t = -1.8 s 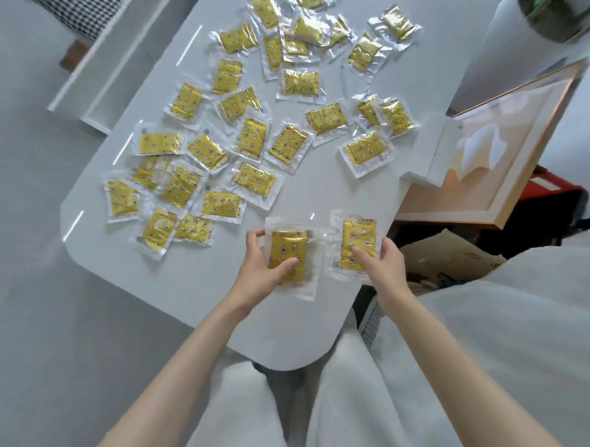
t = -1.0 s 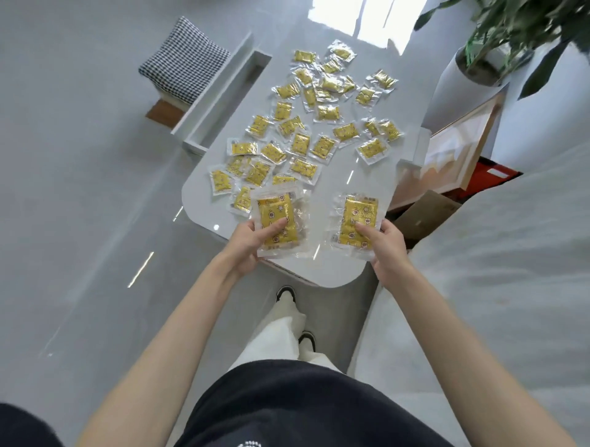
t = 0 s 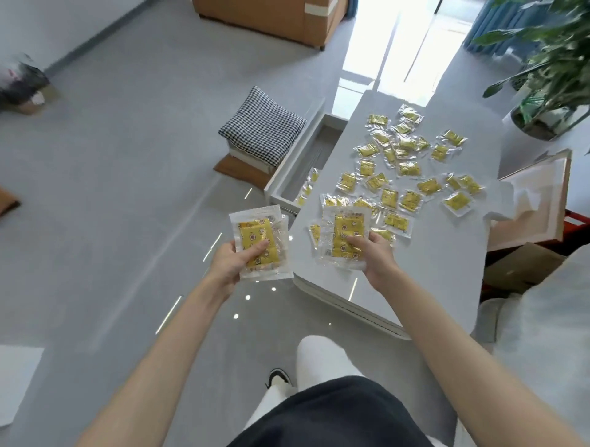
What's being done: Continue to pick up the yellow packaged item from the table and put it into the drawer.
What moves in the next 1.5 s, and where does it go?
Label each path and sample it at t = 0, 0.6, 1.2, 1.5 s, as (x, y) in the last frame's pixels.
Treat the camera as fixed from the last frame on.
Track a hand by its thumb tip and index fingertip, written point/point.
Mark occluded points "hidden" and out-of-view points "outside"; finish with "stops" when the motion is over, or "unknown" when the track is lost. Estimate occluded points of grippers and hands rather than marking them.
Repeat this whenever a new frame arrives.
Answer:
small stack of yellow packets: (259, 243) (237, 140) (263, 91) (278, 86)
yellow packet in clear wrapper: (348, 235) (292, 156) (293, 141) (286, 142)
left hand: (269, 244)/(265, 240) (243, 138)/(240, 140) (265, 90)/(265, 95) (279, 86)/(281, 90)
right hand: (343, 237)/(350, 231) (291, 155)/(296, 156) (287, 135)/(293, 147) (281, 139)/(283, 144)

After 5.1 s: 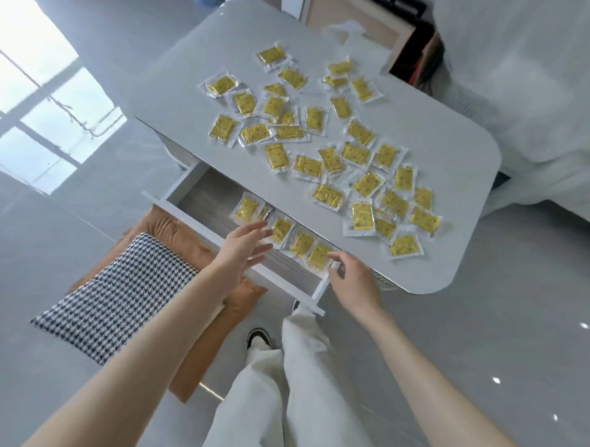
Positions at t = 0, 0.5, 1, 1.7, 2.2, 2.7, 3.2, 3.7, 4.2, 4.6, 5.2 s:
yellow packet in clear wrapper: (362, 89) (362, 89) (362, 89) (362, 89) (362, 89) (362, 89) (362, 89) (362, 89) (362, 98) (376, 80) (362, 101)
left hand: (263, 233)/(270, 223) (434, 269)/(432, 254) outside outside outside outside (523, 1)/(501, 9) (412, 41)/(401, 45) (368, 85)/(360, 86) (383, 73)/(364, 84) (361, 93)/(361, 94)
right hand: (331, 267)/(324, 255) (510, 310)/(496, 285) outside outside outside outside outside (408, 35)/(392, 39) (368, 91)/(367, 86) (373, 67)/(372, 69) (343, 78)/(339, 66)

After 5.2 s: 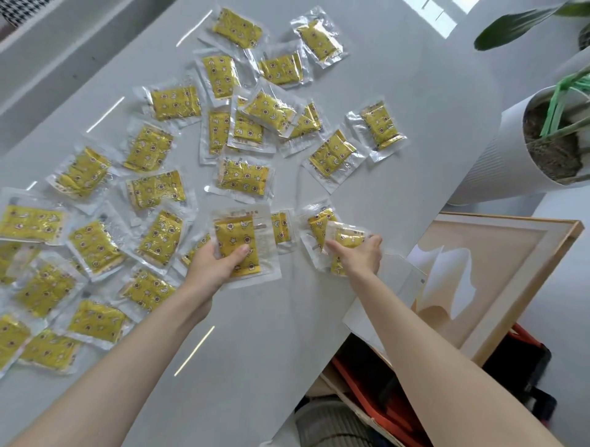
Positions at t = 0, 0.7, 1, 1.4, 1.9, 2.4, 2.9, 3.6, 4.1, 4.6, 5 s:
yellow packet in clear wrapper: (238, 246) (205, 262) (179, 267) (1, 373) hidden hidden hidden hidden outside outside (91, 11)
pair of yellow packets: (341, 241) (321, 238) (313, 265) (220, 357) outside hidden hidden outside outside outside (72, 91)
left hand: (249, 244)/(243, 241) (216, 260)/(210, 255) (187, 266)/(184, 254) (6, 373)/(6, 354) unknown
right hand: (327, 238)/(360, 240) (305, 238)/(335, 226) (298, 252)/(325, 253) (198, 353)/(242, 340) outside unknown

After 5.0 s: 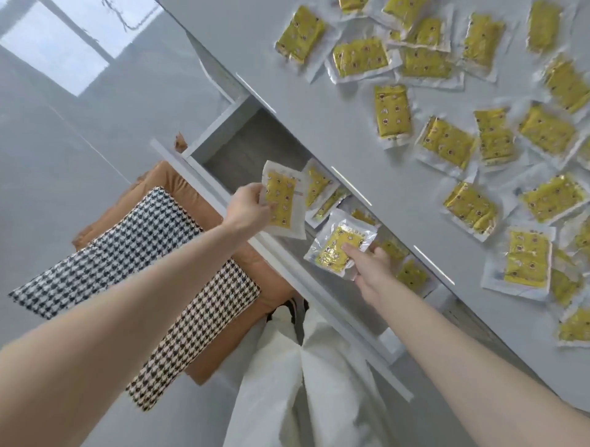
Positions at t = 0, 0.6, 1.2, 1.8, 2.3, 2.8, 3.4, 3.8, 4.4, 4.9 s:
yellow packet in clear wrapper: (280, 199) (293, 173) (294, 180) stops
pair of yellow packets: (339, 246) (334, 221) (284, 158) (271, 160) (268, 155) stops
left hand: (274, 201)/(276, 190) (275, 171)/(278, 144) (240, 175)/(245, 171) (239, 177)/(243, 180) (244, 178)/(246, 177) (278, 194)/(300, 165) unknown
right hand: (340, 243)/(364, 245) (332, 219)/(342, 222) (279, 153)/(289, 162) (274, 192)/(270, 169) (282, 198)/(278, 174) (378, 224)/(358, 205) unknown

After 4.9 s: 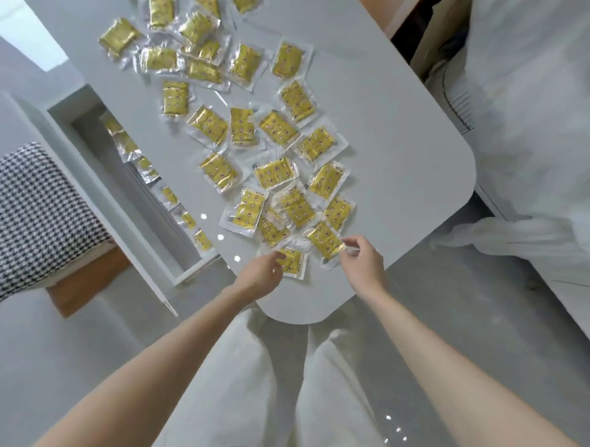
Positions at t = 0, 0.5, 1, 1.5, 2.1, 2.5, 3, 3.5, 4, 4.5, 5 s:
yellow packet in clear wrapper: (290, 261) (290, 261) (294, 259) (293, 264) (297, 263) (291, 287) (93, 340) outside outside outside (20, 89)
pair of yellow packets: (330, 229) (330, 229) (326, 243) (338, 213) (337, 225) (359, 240) (249, 253) (5, 253) (41, 155) (76, 150) (94, 163)
left hand: (279, 267)/(285, 255) (277, 267)/(295, 234) (279, 268)/(290, 241) (300, 270)/(294, 261) (303, 261)/(290, 263) (294, 271)/(281, 265) (79, 320)/(79, 308) outside outside outside (37, 91)/(38, 90)
right hand: (345, 249)/(342, 239) (319, 240)/(329, 212) (321, 247)/(329, 245) (336, 209)/(340, 218) (336, 222)/(352, 222) (356, 243)/(356, 241) (231, 266)/(226, 253) outside outside/(34, 147) (37, 131)/(77, 145) (74, 144)/(107, 162)

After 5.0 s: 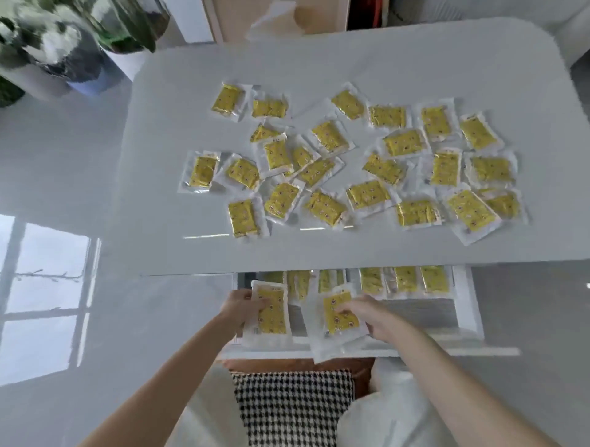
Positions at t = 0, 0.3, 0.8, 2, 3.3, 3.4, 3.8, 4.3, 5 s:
yellow packet in clear wrapper: (270, 311) (264, 295) (257, 288) (257, 345) (255, 333) stops
pair of yellow packets: (338, 313) (304, 298) (292, 279) (313, 297) (342, 276) (345, 275) (337, 293) (345, 295) (343, 292)
left hand: (269, 302)/(266, 302) (269, 287)/(267, 283) (267, 273)/(267, 272) (260, 314)/(279, 294) (266, 305)/(282, 276) (280, 307)/(292, 275) (287, 306)/(308, 277) (279, 307)/(297, 274) (269, 308)/(286, 272)
right hand: (330, 310)/(344, 302) (302, 291)/(311, 290) (287, 273)/(298, 268) (312, 304)/(322, 286) (339, 264)/(357, 256) (343, 262)/(360, 255) (322, 298)/(321, 267) (342, 293)/(324, 267) (345, 292)/(324, 268)

